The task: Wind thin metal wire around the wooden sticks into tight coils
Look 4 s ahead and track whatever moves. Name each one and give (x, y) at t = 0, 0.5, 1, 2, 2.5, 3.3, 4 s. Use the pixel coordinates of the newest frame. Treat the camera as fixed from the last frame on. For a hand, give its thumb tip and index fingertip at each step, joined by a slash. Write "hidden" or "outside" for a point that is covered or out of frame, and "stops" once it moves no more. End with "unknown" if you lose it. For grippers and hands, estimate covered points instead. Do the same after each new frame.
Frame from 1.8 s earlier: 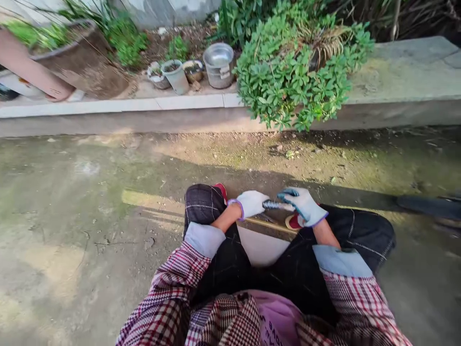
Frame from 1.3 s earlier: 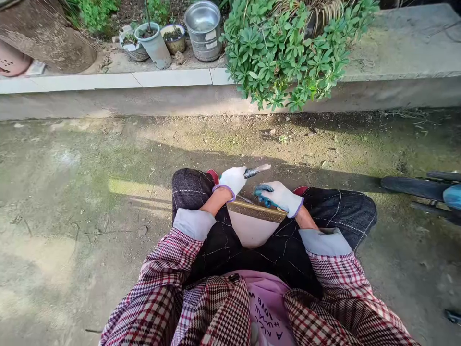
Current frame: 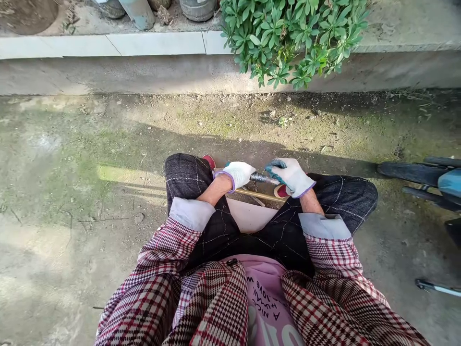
wooden stick with wire coil: (250, 177) (246, 155) (249, 177) (239, 150) (253, 171) (262, 196) (265, 192)
thin metal wire strand: hidden (259, 164) hidden hidden (276, 170) (294, 182) (301, 171)
left hand: (248, 176)/(250, 178) (249, 160)/(248, 159) (248, 177)/(249, 179) (254, 155)/(256, 152) (257, 164)/(278, 178) (264, 208)/(279, 217) (273, 202)/(267, 192)
right hand: (267, 169)/(269, 171) (259, 174)/(257, 176) (268, 166)/(269, 169) (267, 168)/(263, 172) (292, 168)/(283, 167) (280, 189)/(282, 192) (312, 182)/(311, 186)

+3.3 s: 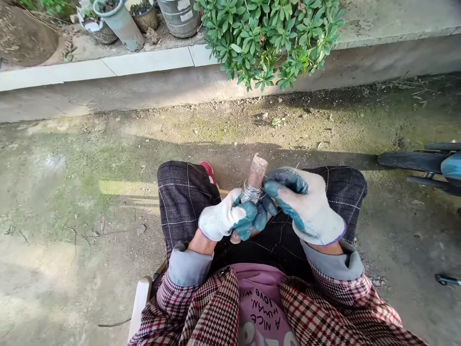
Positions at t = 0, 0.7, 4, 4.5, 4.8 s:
wooden stick with wire coil: (249, 195) (252, 191) (196, 197) (191, 197) (191, 197)
thin metal wire strand: (277, 178) (283, 166) (298, 167) (297, 168) (302, 172)
left hand: (248, 206)/(269, 216) (259, 200)/(256, 191) (181, 160)/(193, 167) (207, 180)/(203, 175) (200, 181)/(196, 181)
right hand: (263, 186)/(267, 189) (293, 176)/(295, 181) unknown

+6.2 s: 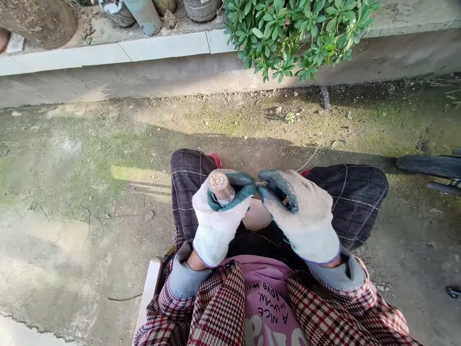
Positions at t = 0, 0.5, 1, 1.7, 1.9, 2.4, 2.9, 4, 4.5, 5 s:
wooden stick with wire coil: (225, 197) (230, 197) (238, 193) (236, 198) (251, 211) (237, 200) (220, 203) (233, 213) (221, 226) (207, 242)
thin metal wire strand: (281, 187) (274, 192) (281, 187) (273, 189) (280, 176) (274, 186) (317, 165) (288, 198) (310, 196) (330, 194)
left hand: (250, 186)/(244, 184) (252, 188)/(250, 184) (261, 190)/(257, 188) (253, 190)/(253, 184) (258, 204)/(264, 191) (263, 198)/(258, 198) (241, 199)/(240, 198) (253, 211)/(251, 212) unknown
right hand: (263, 193)/(257, 184) (268, 195)/(267, 186) (271, 189)/(267, 183) (269, 195)/(268, 192) (272, 188)/(269, 196) (276, 195)/(269, 191) (309, 167)/(304, 156) (299, 145)/(297, 161) (297, 151)/(296, 160) (364, 97)/(343, 132)

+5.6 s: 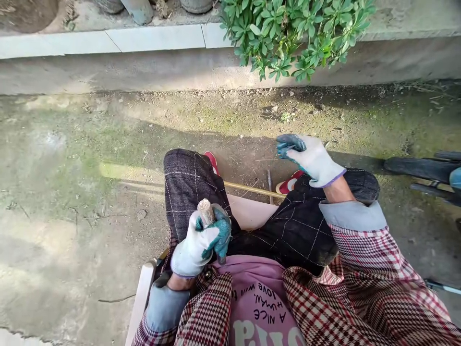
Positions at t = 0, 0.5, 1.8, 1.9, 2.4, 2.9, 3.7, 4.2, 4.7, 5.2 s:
wooden stick with wire coil: (212, 231) hidden (213, 222) (209, 221) (223, 217) (223, 215) (227, 214) (221, 215) stops
right hand: (283, 149)/(278, 147) (288, 141)/(286, 140) (255, 193)/(250, 193) (254, 192)/(249, 195) (245, 203)/(239, 201) (263, 182)/(258, 189) (254, 193)/(252, 184) (267, 184)/(269, 178) (272, 182)/(275, 177) (258, 198)/(256, 194)

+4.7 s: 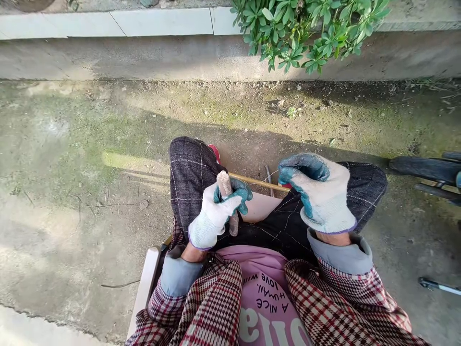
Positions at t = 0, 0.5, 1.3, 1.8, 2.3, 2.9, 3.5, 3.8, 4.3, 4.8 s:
wooden stick with wire coil: (229, 203) (231, 200) (238, 211) (237, 212) (236, 212) (238, 215) (238, 204) (240, 211) (238, 214) (235, 206)
left hand: (247, 192)/(242, 194) (256, 192)/(248, 191) (269, 209)/(256, 212) (264, 208)/(254, 211) (257, 205)/(250, 209) (259, 210)/(256, 210) (260, 205)/(255, 206) (263, 207)/(264, 200) (260, 199)/(252, 197) (260, 201)/(253, 202)
right hand: (282, 171)/(286, 166) (266, 187)/(265, 182) (265, 203)/(262, 203) (265, 199)/(258, 202) (269, 195)/(260, 190) (271, 202)/(262, 201) (268, 203)/(270, 206) (266, 194)/(275, 203) (277, 205)/(266, 201) (268, 199)/(265, 199)

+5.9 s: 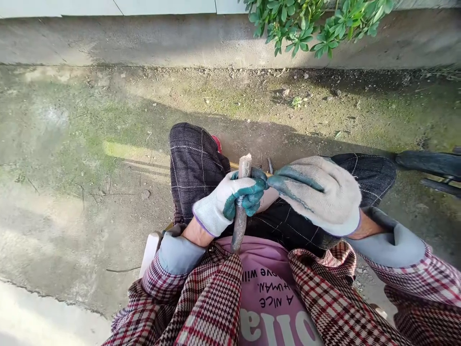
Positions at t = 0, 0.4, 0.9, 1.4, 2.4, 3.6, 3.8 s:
wooden stick with wire coil: (241, 202) (242, 204) (237, 196) (238, 192) (236, 196) (242, 202) (246, 194)
left hand: (263, 185)/(258, 183) (262, 189)/(259, 188) (261, 189)/(256, 186) (276, 193)/(258, 197) (261, 192)/(256, 192) (263, 201)/(261, 194) (265, 196)/(260, 192)
right hand: (278, 188)/(268, 189) (279, 188)/(265, 183) (280, 187)/(270, 181) (273, 192)/(270, 187) (273, 187)/(265, 182) (267, 189)/(271, 192) (271, 185)/(279, 193)

